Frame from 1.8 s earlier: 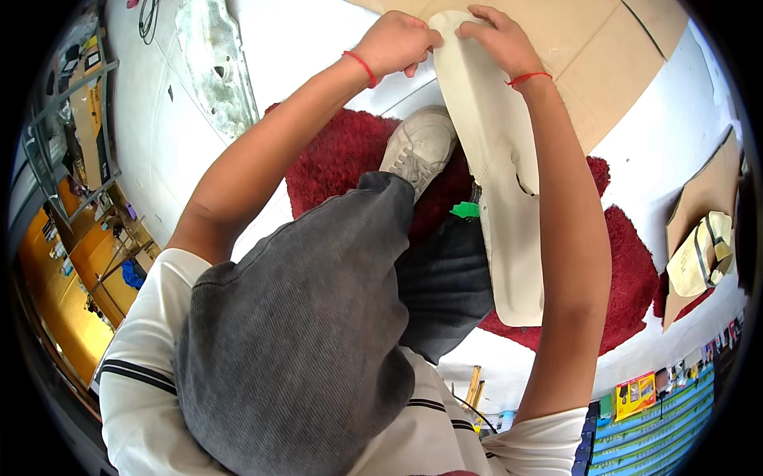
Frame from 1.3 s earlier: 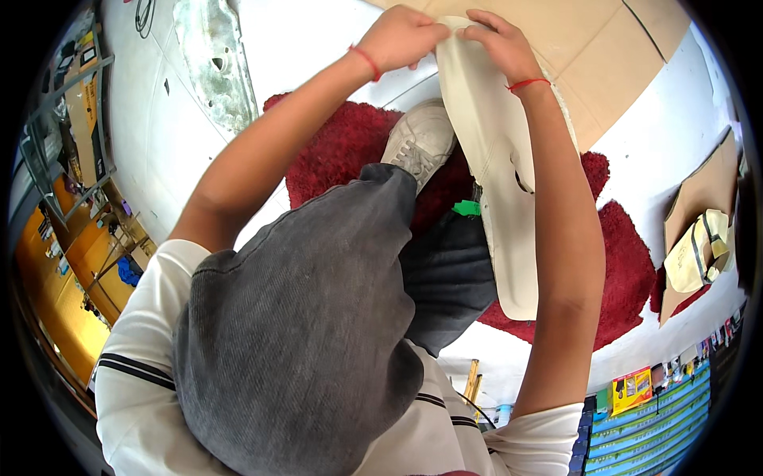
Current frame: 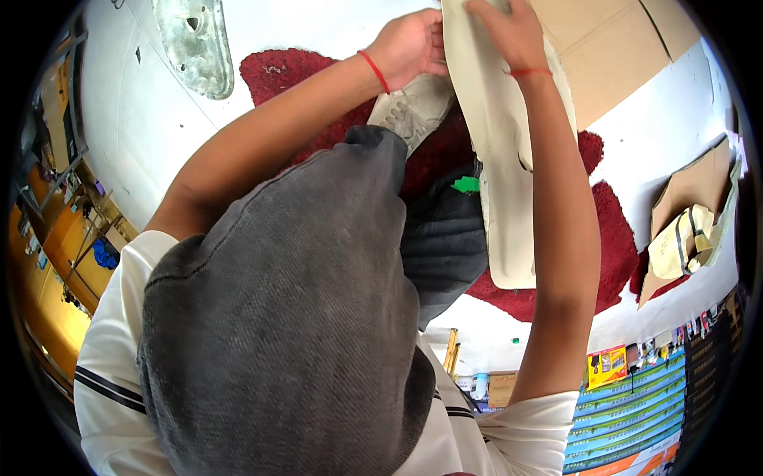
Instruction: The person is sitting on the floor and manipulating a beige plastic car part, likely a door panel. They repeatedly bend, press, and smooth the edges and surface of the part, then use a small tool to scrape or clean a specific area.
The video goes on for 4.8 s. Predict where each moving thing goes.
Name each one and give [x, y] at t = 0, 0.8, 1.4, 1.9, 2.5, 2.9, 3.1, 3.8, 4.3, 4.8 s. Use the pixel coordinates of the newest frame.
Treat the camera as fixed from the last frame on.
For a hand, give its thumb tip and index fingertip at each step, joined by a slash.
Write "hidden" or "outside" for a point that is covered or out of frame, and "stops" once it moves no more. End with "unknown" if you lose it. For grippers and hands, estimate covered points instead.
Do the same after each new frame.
beige car door panel: [515, 137] [513, 139] [524, 149] [513, 146] [508, 144] [511, 143] [509, 144] [519, 151] [515, 139] [514, 142]
left hand: [439, 14]/[466, 28] [447, 77]/[432, 92] [465, 73]/[453, 90] [404, 6]/[435, 34] [415, 12]/[441, 35] [418, 5]/[446, 28] [425, 9]/[447, 26] [433, 29]/[447, 42] [423, 8]/[435, 21] [423, 18]/[432, 27]
right hand: [467, 3]/outside [466, 85]/[487, 51] [468, 109]/[474, 101] [466, 111]/[480, 101] [440, 54]/[469, 62] [433, 16]/[461, 20] [442, 47]/[469, 48] [467, 99]/[488, 80] [464, 111]/[487, 101] [424, 38]/[455, 37]

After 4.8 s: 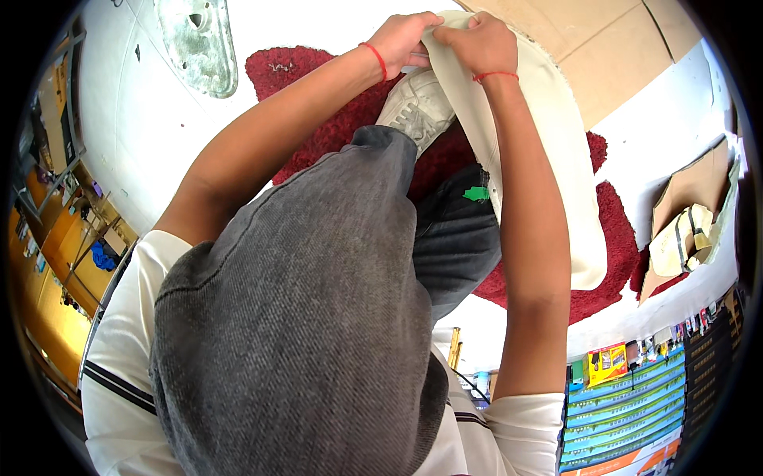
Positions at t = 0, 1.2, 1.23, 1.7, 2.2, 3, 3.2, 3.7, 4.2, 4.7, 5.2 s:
beige car door panel: [525, 143] [520, 143] [520, 140] [521, 140] [554, 148] [559, 158] [560, 156] [558, 155] [550, 149] [554, 148] [586, 161]
left hand: [438, 18]/[445, 27] [432, 25]/[443, 33] [435, 25]/[446, 34] [449, 38]/[447, 39] [488, 58]/[491, 45] [496, 62]/[487, 52] [505, 66]/[499, 51] [508, 48]/[499, 44] [487, 59]/[493, 39] [505, 56]/[502, 48] [558, 99]/[567, 81]
right hand: [439, 38]/[468, 38] [445, 24]/[462, 32] [451, 23]/[466, 31] [492, 16]/[484, 19] [538, 56]/[540, 45] [537, 74]/[539, 53] [534, 68]/[538, 47] [527, 65]/[530, 42] [524, 62]/[531, 43] [521, 59]/[536, 52] [566, 96]/[606, 77]

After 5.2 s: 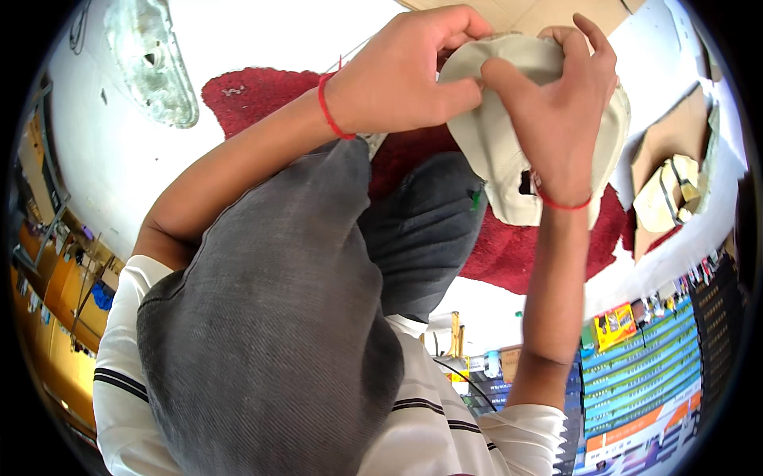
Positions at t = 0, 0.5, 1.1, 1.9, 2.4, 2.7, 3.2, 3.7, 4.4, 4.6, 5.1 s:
beige car door panel: [534, 133] [520, 176] [519, 202] [535, 194] [533, 177] [524, 162] [525, 156] stops
left hand: [492, 75]/[501, 55] [502, 161]/[520, 136] [484, 179]/[501, 161] [484, 168]/[500, 143] [485, 128]/[502, 107] [475, 96]/[480, 84] [466, 94]/[464, 89] [477, 78]/[475, 62] [498, 59]/[499, 48] [515, 59]/[525, 46] [542, 69]/[578, 21]
right hand: [504, 70]/[546, 42] [537, 151]/[581, 136] [527, 182]/[565, 169] [568, 168]/[583, 143] [547, 125]/[583, 132] [518, 97]/[559, 108] [508, 74]/[549, 91] [519, 70]/[540, 78] [559, 61]/[539, 69] [559, 50]/[542, 42] [601, 28]/[573, 11]

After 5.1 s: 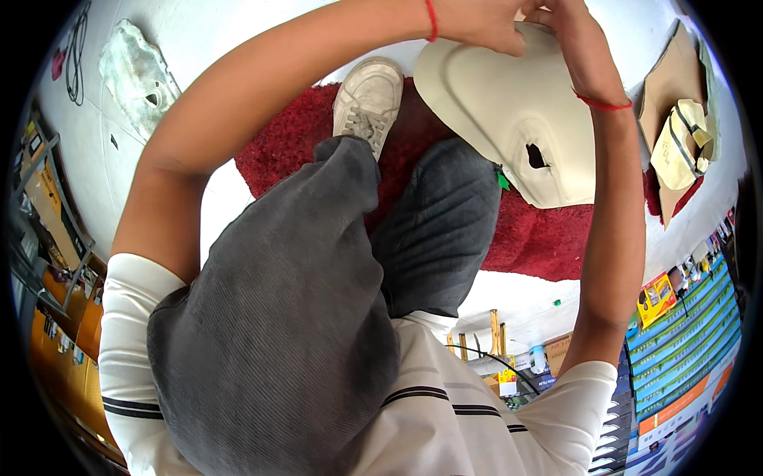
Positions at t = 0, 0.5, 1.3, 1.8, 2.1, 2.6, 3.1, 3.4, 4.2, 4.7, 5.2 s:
beige car door panel: [520, 114] [517, 110] [543, 127] [541, 135] [535, 130] [542, 140] [529, 129] [539, 130] [493, 47] [487, 62] [455, 32]
left hand: [510, 28]/outside [434, 77]/[448, 52] [429, 40]/[436, 59] [426, 45]/[436, 49] [418, 44]/[430, 57] [429, 46]/[438, 50] [435, 50]/[435, 44] [486, 39]/[497, 34] outside outside outside
right hand: outside [495, 38]/outside [439, 44]/[461, 27] [482, 125]/[489, 109] [432, 74]/[445, 53] [445, 114]/[480, 89] [593, 76]/[573, 83] [593, 82]/[583, 73] [641, 77]/[640, 72] [643, 110]/[632, 100] [639, 128]/[634, 118]

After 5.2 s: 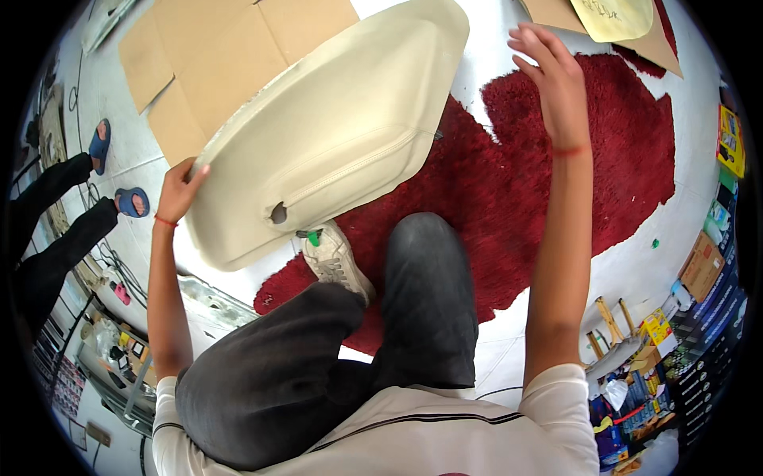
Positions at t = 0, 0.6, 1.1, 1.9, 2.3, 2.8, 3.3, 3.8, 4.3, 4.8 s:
beige car door panel: [334, 137] [346, 155] [368, 196] [316, 202] [316, 193] [310, 198] [310, 188] [314, 186] [316, 187] [309, 190]
left hand: [205, 165]/[205, 163] [304, 126]/[303, 72] [251, 206]/[257, 177] [364, 175]/[361, 139] [352, 159]/[341, 136] [314, 161]/[300, 140] [302, 151]/[295, 133] [295, 148]/[296, 137] [323, 134]/[317, 120] [321, 133]/[332, 117]
right hand: [515, 41]/[509, 33] [487, 110]/[498, 71] [504, 188]/[518, 159] [513, 168]/[528, 163] [486, 152]/[518, 129] [371, 138]/[397, 109] [331, 184]/[327, 138] [527, 149]/[570, 106] [494, 148]/[494, 125] [428, 156]/[419, 141]

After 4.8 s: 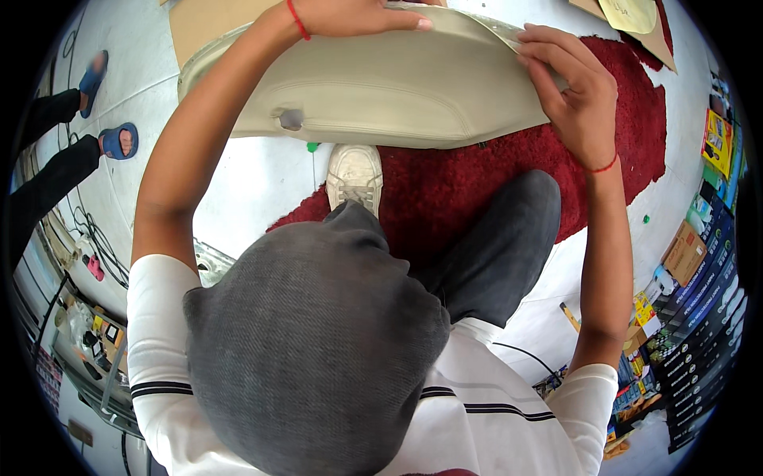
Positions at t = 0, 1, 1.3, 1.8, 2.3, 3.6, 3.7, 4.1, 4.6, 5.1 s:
beige car door panel: [391, 79] [382, 77] [389, 76] [389, 74] [392, 84] [413, 95] [414, 96] [423, 92] [412, 84] [399, 84]
left hand: [422, 22]/[427, 16] [418, 17]/[430, 17] [408, 9]/[416, 4] [398, 7]/[413, 1] [450, 23]/[453, 12] [482, 61]/[464, 33] [480, 60]/[462, 32] [467, 52]/[444, 29] [461, 63]/[440, 41] [454, 54]/[442, 35]
right hand: [531, 56]/[527, 42] [484, 26]/[485, 19] [483, 20]/[484, 14] [489, 18]/[491, 16] [497, 40]/[506, 35] [552, 87]/[564, 84] [572, 101]/[580, 97] [579, 118]/[581, 101] [548, 103]/[558, 90] [558, 103]/[557, 86]

